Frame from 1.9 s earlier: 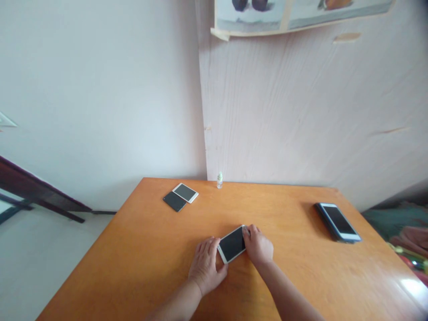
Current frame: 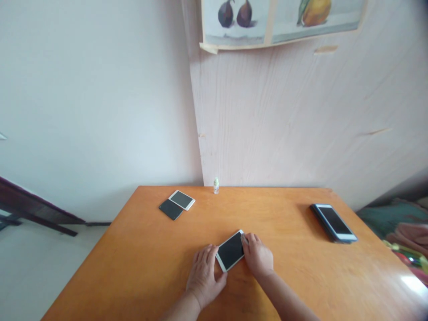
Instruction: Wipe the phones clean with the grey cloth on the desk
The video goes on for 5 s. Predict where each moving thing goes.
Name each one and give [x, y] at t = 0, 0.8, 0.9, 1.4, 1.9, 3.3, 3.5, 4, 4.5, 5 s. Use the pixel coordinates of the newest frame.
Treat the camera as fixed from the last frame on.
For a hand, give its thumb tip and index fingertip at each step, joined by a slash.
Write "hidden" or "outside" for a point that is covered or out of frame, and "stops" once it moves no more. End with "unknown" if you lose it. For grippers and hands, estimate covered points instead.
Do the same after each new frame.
small clear spray bottle: [216, 185] [216, 185] [216, 185] [216, 185] [218, 190] [249, 251] [249, 252] [249, 252] [246, 231] [225, 192]
right hand: [244, 239]/[244, 242] [246, 241]/[245, 238] [247, 235]/[248, 230] [222, 194]/[224, 185] [216, 194]/[219, 193] [247, 259]/[245, 241] [246, 258]/[245, 243] [246, 258]/[245, 244] [243, 235]/[245, 228] [221, 194]/[224, 190]

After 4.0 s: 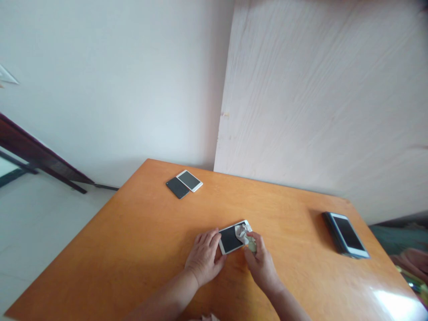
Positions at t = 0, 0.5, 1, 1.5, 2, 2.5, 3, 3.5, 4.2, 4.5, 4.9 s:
small clear spray bottle: [252, 244] [253, 224] [235, 180] [231, 177] stops
right hand: [247, 248]/[247, 236] [248, 227]/[251, 220] [231, 181]/[234, 179] [228, 180]/[229, 177] [243, 193]/[242, 195] [272, 234]/[261, 236] [254, 237]/[254, 222] [253, 232]/[250, 238] [230, 250]/[227, 234] [247, 236]/[242, 228] [237, 245]/[231, 234]

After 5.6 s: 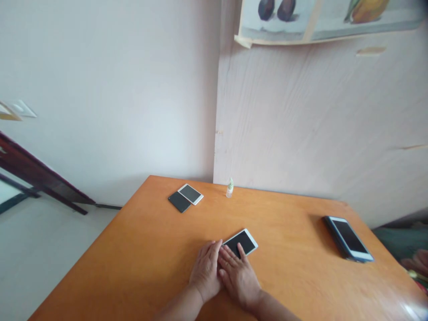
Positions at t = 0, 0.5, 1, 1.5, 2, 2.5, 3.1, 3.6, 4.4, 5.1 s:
small grey cloth: hidden hidden [249, 241] [251, 243] [245, 246] [240, 249] [250, 237] [246, 245] [249, 252] [256, 254]
left hand: [219, 268]/[221, 242] [221, 267]/[221, 242] [223, 267]/[225, 247] [223, 266]/[224, 246] [222, 266]/[225, 247] [222, 266]/[224, 246] [222, 263]/[224, 245] [223, 266]/[221, 244] [229, 252]/[227, 251] [222, 262]/[229, 258]
right hand: [223, 265]/[218, 251] [233, 256]/[229, 242] [244, 263]/[242, 246] [243, 263]/[242, 247] [232, 254]/[230, 241] [239, 266]/[237, 248] [245, 256]/[242, 241] [246, 263]/[242, 247] [252, 264]/[245, 254] [257, 260]/[254, 255]

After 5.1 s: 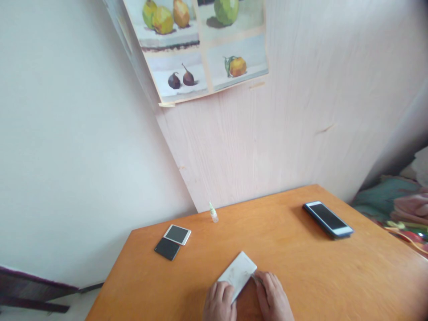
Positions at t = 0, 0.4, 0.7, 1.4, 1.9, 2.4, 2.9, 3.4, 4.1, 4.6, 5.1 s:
small grey cloth: [255, 276] [257, 278] [255, 269] [245, 269] [242, 269] [239, 269] [236, 269] [252, 265] [235, 301] [236, 275] [241, 269]
left hand: [228, 303]/[234, 294] [230, 308]/[226, 285] [228, 307]/[218, 278] [228, 310]/[221, 280] [227, 312]/[219, 279] [226, 310]/[217, 277] [228, 312]/[219, 280] [229, 311]/[224, 282] [229, 311]/[224, 281] [231, 311]/[224, 281] [231, 309]/[224, 282]
right hand: [258, 283]/[254, 279] [260, 284]/[256, 278] [259, 271]/[256, 268] [244, 290]/[239, 273] [234, 293]/[228, 278] [226, 288]/[219, 274] [242, 293]/[233, 276] [254, 293]/[248, 273] outside/[234, 305] [241, 298]/[234, 282] [249, 274]/[241, 268]

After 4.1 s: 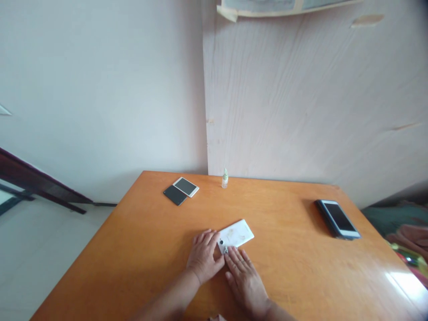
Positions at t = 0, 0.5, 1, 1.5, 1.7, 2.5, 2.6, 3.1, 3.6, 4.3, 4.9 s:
small grey cloth: [227, 251] [233, 233] [239, 231] [234, 218] [221, 226] [221, 240] [223, 243] [233, 230] [232, 221] [238, 230] [239, 235]
right hand: [232, 269]/[226, 252] [233, 250]/[229, 238] [245, 236]/[238, 230] [237, 218]/[235, 220] [223, 225]/[223, 229] [230, 251]/[224, 241] [230, 254]/[223, 243] [231, 247]/[227, 234] [228, 238]/[226, 226] [236, 247]/[233, 234] [238, 254]/[236, 238]

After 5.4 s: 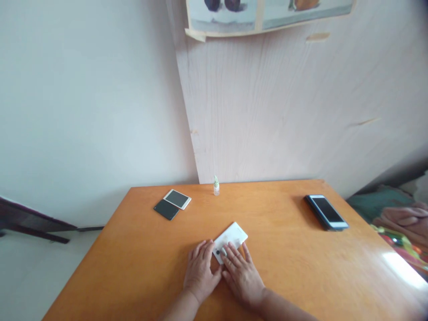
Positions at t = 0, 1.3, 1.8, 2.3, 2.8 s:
white smartphone: [229, 242] [228, 242] [230, 242] [227, 241] [219, 228]
small grey cloth: [223, 252] [240, 221] [232, 253] [254, 245] [252, 241]
left hand: [215, 265]/[215, 244] [216, 265]/[216, 244] [216, 264]/[216, 244] [218, 262]/[214, 244] [205, 235]/[207, 235]
right hand: [228, 265]/[221, 249] [241, 234]/[237, 223] [237, 269]/[230, 253] [256, 260]/[251, 246] [258, 258]/[252, 244]

